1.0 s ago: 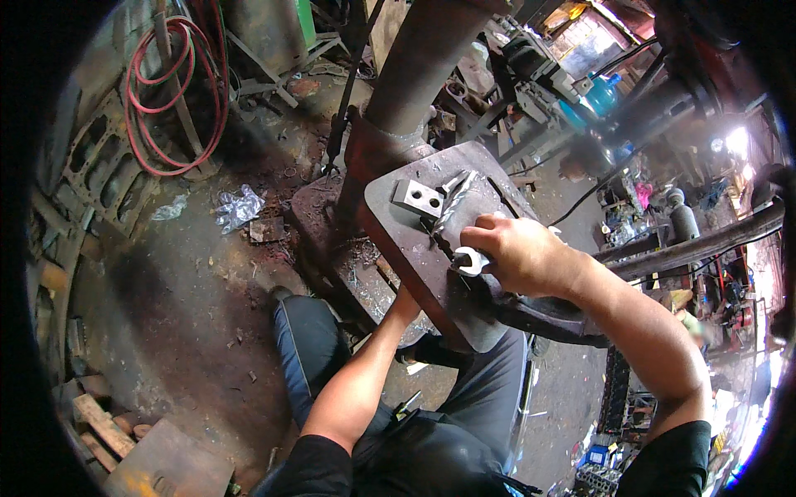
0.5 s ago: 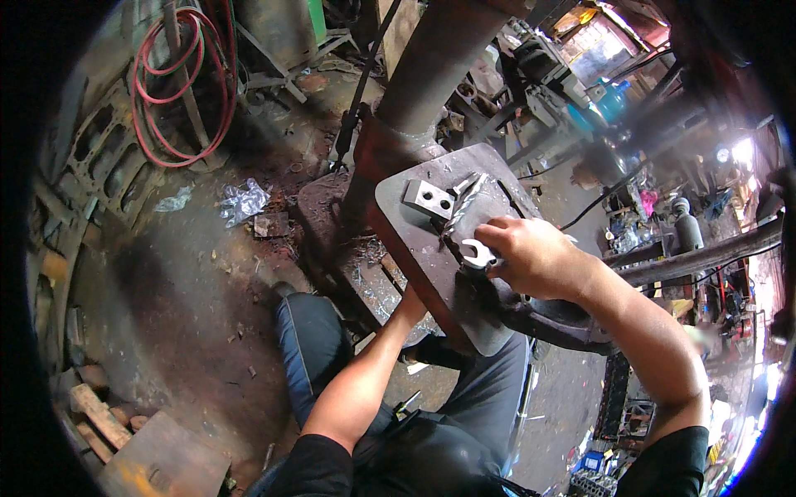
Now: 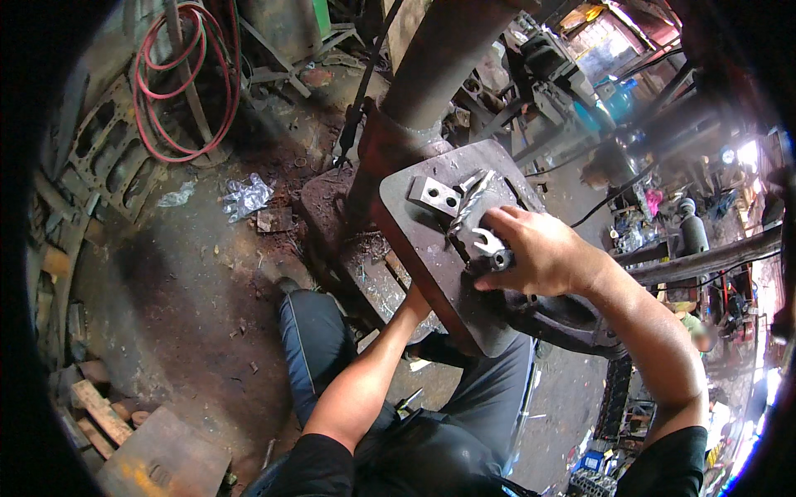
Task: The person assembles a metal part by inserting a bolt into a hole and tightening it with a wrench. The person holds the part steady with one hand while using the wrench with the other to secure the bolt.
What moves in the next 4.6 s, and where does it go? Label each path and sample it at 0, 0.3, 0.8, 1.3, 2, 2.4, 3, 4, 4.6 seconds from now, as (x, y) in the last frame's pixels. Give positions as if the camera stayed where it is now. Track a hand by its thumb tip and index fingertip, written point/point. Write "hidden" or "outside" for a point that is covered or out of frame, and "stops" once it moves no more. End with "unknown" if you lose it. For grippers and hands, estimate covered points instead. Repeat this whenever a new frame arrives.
silver open-ended wrench: (507, 246) (509, 257) (508, 253) (507, 253) (452, 243) (444, 245) (454, 235) stops
left hand: (453, 264)/(459, 254) (453, 265)/(458, 256) (453, 267)/(457, 259) (456, 263)/(462, 255) (449, 268)/(452, 254) (442, 263)/(446, 246) (334, 292)/(314, 274) (251, 338)/(259, 334) (310, 327)/(287, 291)
right hand: (496, 270)/(496, 240) (508, 266)/(497, 249) (506, 269)/(508, 251) (504, 269)/(503, 249) (432, 265)/(438, 234) (439, 254)/(430, 228) (662, 339)/(656, 335) (510, 380)/(491, 375) (532, 367)/(506, 358)

